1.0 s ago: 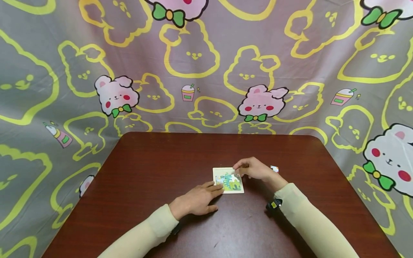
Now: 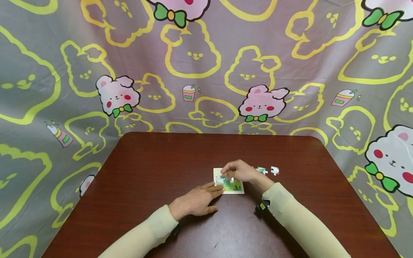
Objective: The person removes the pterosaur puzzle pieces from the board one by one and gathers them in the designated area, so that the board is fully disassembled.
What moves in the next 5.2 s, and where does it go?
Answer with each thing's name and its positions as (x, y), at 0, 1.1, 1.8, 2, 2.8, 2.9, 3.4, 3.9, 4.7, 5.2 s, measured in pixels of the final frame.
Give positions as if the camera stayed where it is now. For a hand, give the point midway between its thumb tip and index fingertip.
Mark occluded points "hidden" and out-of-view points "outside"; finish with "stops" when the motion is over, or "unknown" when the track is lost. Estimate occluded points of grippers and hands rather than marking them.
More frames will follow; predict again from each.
pale blue puzzle piece: (221, 180) (221, 180) (220, 180) (220, 180) (220, 180) (220, 180) (221, 180) (221, 179) (223, 178) (233, 176)
right hand: (223, 175) (224, 176) (224, 176) (224, 177) (223, 177) (223, 177) (223, 176) (223, 176) (224, 173) (233, 172)

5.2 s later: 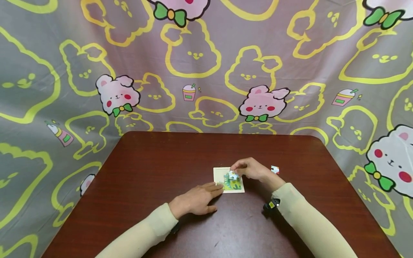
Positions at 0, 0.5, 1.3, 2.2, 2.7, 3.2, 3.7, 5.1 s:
pale blue puzzle piece: (233, 176) (241, 176) (251, 179) stops
right hand: (233, 172) (242, 173) (251, 176) (247, 174) (239, 173) (233, 174) stops

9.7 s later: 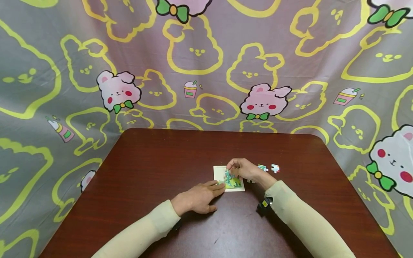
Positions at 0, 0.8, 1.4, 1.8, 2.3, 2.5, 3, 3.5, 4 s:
teal puzzle piece: (228, 176) (228, 177) (226, 175) (226, 172) (230, 171) (234, 172) (245, 172) (257, 176) (264, 178)
right hand: (228, 171) (227, 172) (226, 169) (226, 167) (231, 165) (235, 166) (245, 167) (258, 170) (265, 173)

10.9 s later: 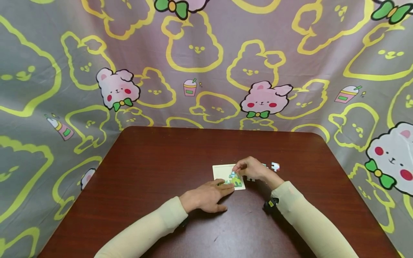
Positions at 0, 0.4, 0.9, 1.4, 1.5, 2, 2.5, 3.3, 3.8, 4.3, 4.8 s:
blue and green patterned puzzle piece: (234, 175) (234, 175) (235, 175) (235, 175) (235, 175) (237, 171) (242, 172) (252, 174) (258, 174) (268, 174) (276, 176)
right hand: (235, 174) (235, 174) (235, 174) (236, 174) (237, 173) (238, 168) (244, 169) (254, 170) (260, 171) (270, 171) (277, 173)

